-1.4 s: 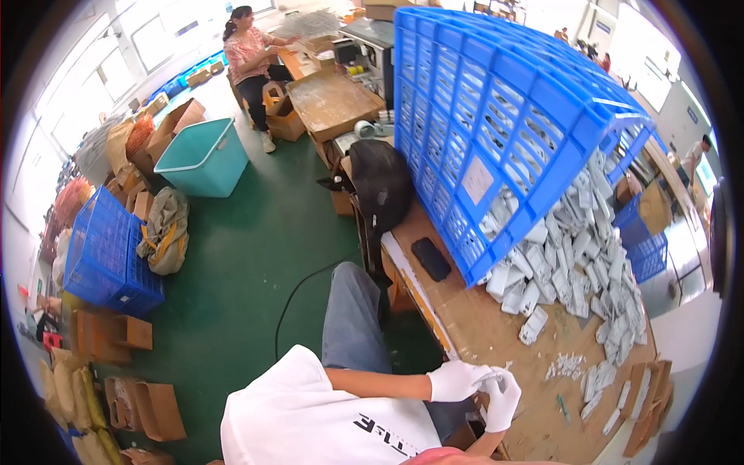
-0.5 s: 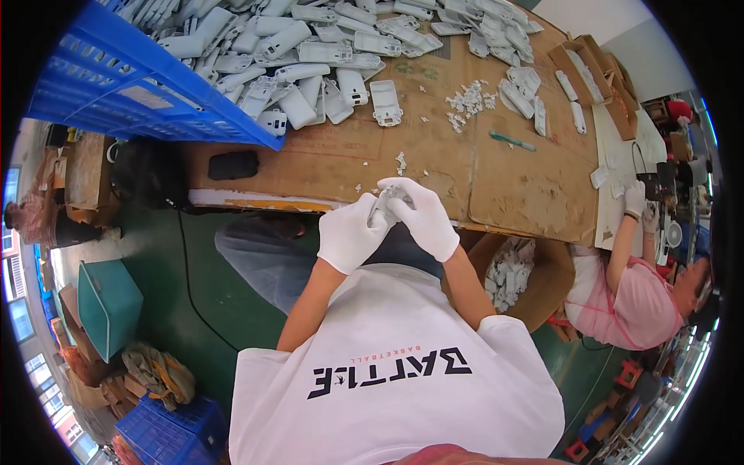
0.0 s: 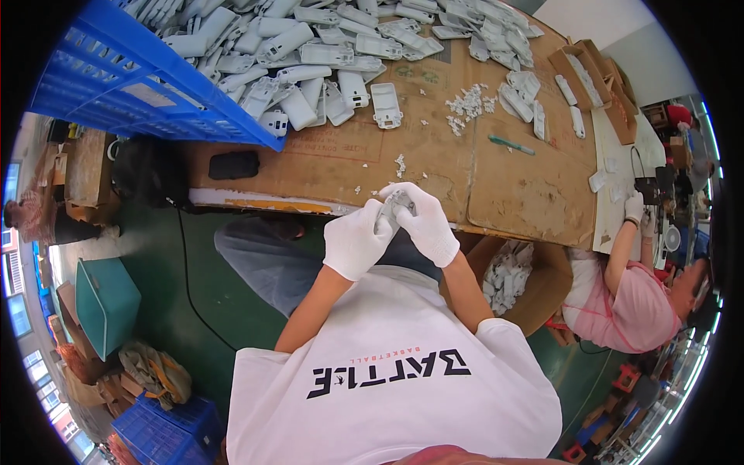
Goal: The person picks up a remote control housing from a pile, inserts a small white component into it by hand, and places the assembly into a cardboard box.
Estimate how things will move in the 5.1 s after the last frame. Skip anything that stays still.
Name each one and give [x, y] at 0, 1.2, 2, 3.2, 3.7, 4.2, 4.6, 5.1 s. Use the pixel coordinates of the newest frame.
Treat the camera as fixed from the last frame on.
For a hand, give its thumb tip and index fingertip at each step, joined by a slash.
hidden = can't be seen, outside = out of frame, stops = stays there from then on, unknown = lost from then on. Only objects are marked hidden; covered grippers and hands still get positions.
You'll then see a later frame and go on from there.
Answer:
white remote control housing: [395, 209] [403, 204] [435, 175] [594, 169] stops
white remote control housing: [386, 105] [386, 105] [386, 105] [389, 116] [407, 134] [418, 148] [422, 149] [409, 168]
left hand: [381, 217]/[377, 217] [388, 214]/[383, 215] [403, 182]/[402, 177] [379, 104]/[387, 98] [406, 146]/[402, 105] [420, 156]/[418, 134] [417, 158]/[415, 137] [402, 171]/[405, 156]
right hand: [400, 211]/[386, 193] [402, 204]/[396, 201] [425, 199]/[437, 180] [459, 141]/[464, 134] [459, 142]/[459, 137] [430, 149]/[434, 143] [425, 145]/[427, 138] [414, 162]/[405, 146]

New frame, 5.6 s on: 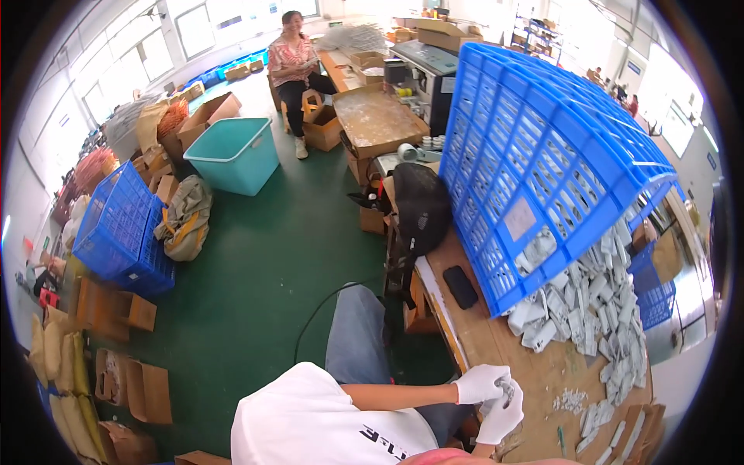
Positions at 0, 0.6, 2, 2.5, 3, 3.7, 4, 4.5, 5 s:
white remote control housing: [503, 389] [496, 379] [496, 377] [502, 381] [502, 398] [535, 404] [574, 443] outside outside
left hand: [501, 389]/[501, 383] [497, 378]/[496, 374] [495, 383]/[510, 376] [505, 378]/[508, 385] [507, 392]/[512, 396] [509, 402]/[526, 386] [527, 384]/[548, 363] [528, 346]/[535, 340] [534, 340]/[544, 325]
right hand: [506, 392]/[509, 381] [503, 382]/[505, 372] [497, 378]/[498, 373] [500, 383]/[502, 374] [500, 396]/[503, 383] [488, 412]/[514, 401] [549, 442]/[559, 442] outside [536, 413]/[540, 418]

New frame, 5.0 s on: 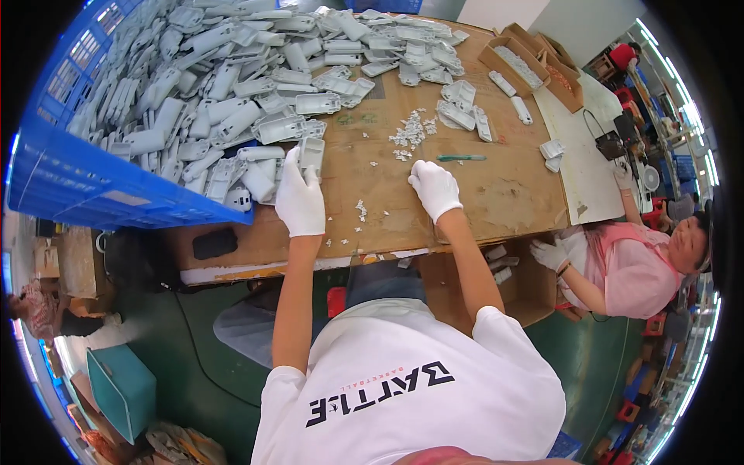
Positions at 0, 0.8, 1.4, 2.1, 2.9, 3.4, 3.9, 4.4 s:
white remote control housing: [310, 157] [331, 208] [334, 221] [327, 224] [337, 225] [343, 223] [380, 206] [543, 160]
left hand: [307, 167]/[294, 149] [332, 187]/[351, 187] [313, 198]/[343, 201] [321, 220]/[324, 195] [337, 227]/[332, 199] [342, 234]/[337, 202] [372, 215]/[371, 186] [285, 174]/[270, 158]
right hand: [411, 178]/[420, 174] [354, 204]/[351, 196] [341, 208]/[336, 202] [336, 216]/[325, 195] [345, 218]/[328, 201] [348, 218]/[332, 208] [378, 241]/[381, 217] [539, 167]/[540, 158]

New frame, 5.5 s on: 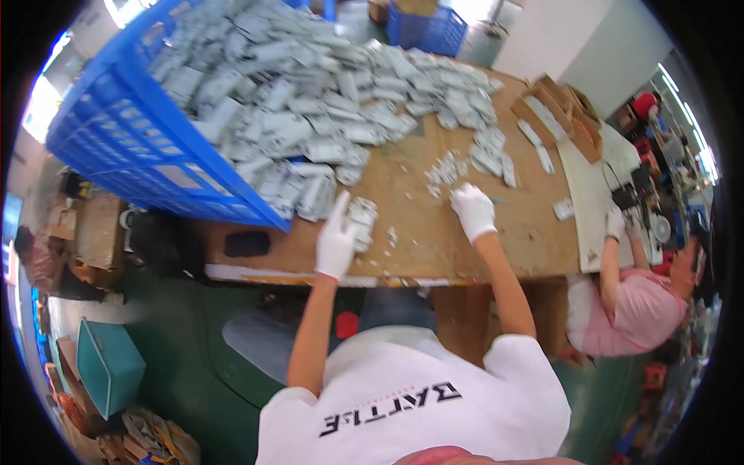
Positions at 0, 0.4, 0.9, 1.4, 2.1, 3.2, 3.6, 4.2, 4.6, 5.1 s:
white remote control housing: [362, 223] [365, 236] [361, 235] [362, 236] [367, 241] [372, 257] [372, 258] [381, 258] [382, 261] [384, 250]
left hand: [351, 229]/[347, 199] [366, 231]/[356, 210] [364, 231]/[357, 216] [364, 237]/[357, 218] [368, 239]/[359, 230] [371, 251]/[364, 246] [373, 248]/[367, 239] [381, 253]/[376, 240] [384, 257]/[380, 243] [386, 246]/[379, 229]
right hand: [454, 199]/[456, 202] [453, 205]/[457, 208] [440, 206]/[444, 207] [437, 209]/[439, 209] [371, 235]/[377, 232] [379, 253]/[370, 240] [376, 245]/[369, 237] [383, 246]/[379, 238] [385, 248]/[381, 244] [401, 261]/[404, 239]

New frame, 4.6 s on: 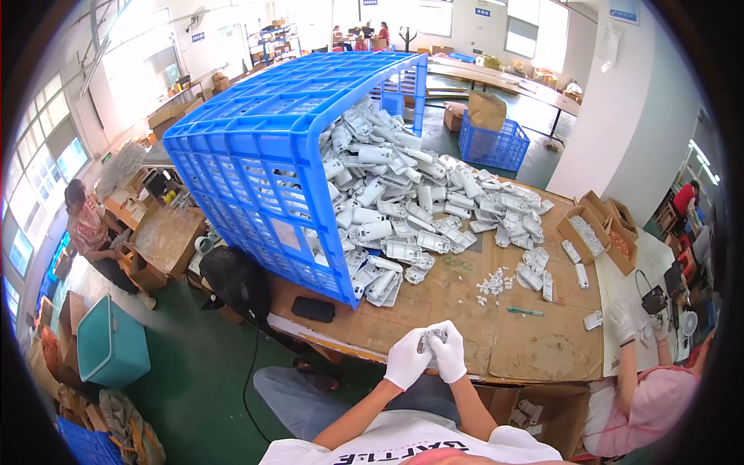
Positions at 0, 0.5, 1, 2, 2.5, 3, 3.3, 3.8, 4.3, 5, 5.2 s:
white remote control housing: [431, 343] [437, 333] [529, 315] [595, 310] [595, 310] [595, 310] [595, 310] [595, 310] hidden hidden hidden
white remote control housing: hidden hidden hidden [407, 305] [404, 309] [431, 317] [427, 323] [429, 326] [437, 332] stops
left hand: [429, 345]/[428, 333] [433, 336]/[430, 321] [458, 338]/[460, 314] [410, 306]/[409, 303] [408, 301]/[411, 297] [421, 315]/[409, 293] [426, 322]/[425, 311] [429, 326]/[428, 315] [432, 335]/[432, 325] stops
right hand: [431, 338]/[429, 334] [444, 350]/[450, 332] [508, 341]/[508, 334] [510, 293]/[509, 293] [518, 295]/[519, 294] [458, 311]/[458, 308] [437, 321]/[437, 316] [432, 325]/[434, 320] [436, 330]/[434, 322] [444, 331]/[446, 308] [443, 333]/[442, 312]

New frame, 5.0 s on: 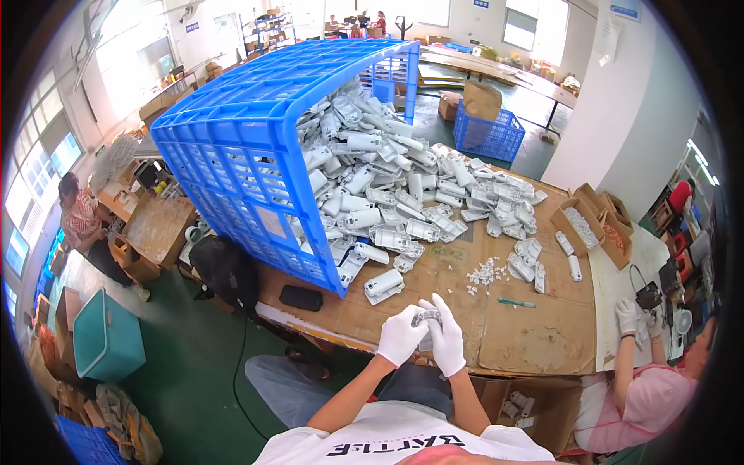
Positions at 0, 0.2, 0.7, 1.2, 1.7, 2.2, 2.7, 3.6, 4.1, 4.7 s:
white remote control housing: [425, 323] [423, 324] [428, 327] [428, 331] [429, 329] [434, 331] [435, 333] [418, 324] [440, 328] [439, 329]
left hand: [423, 323]/[422, 315] [423, 322]/[421, 315] [424, 323]/[422, 318] [424, 327]/[424, 322] [425, 333]/[426, 317] [428, 335]/[431, 319] [429, 338]/[432, 321] [420, 327]/[420, 298] [439, 336]/[438, 308] [434, 338]/[444, 321]
right hand: [433, 321]/[435, 297] [432, 322]/[431, 301] [433, 325]/[428, 309] [430, 329]/[427, 312] [434, 330]/[428, 311] [432, 329]/[425, 321] [435, 331]/[427, 325] [416, 346]/[424, 313] [432, 345]/[440, 319] [433, 351]/[434, 327]

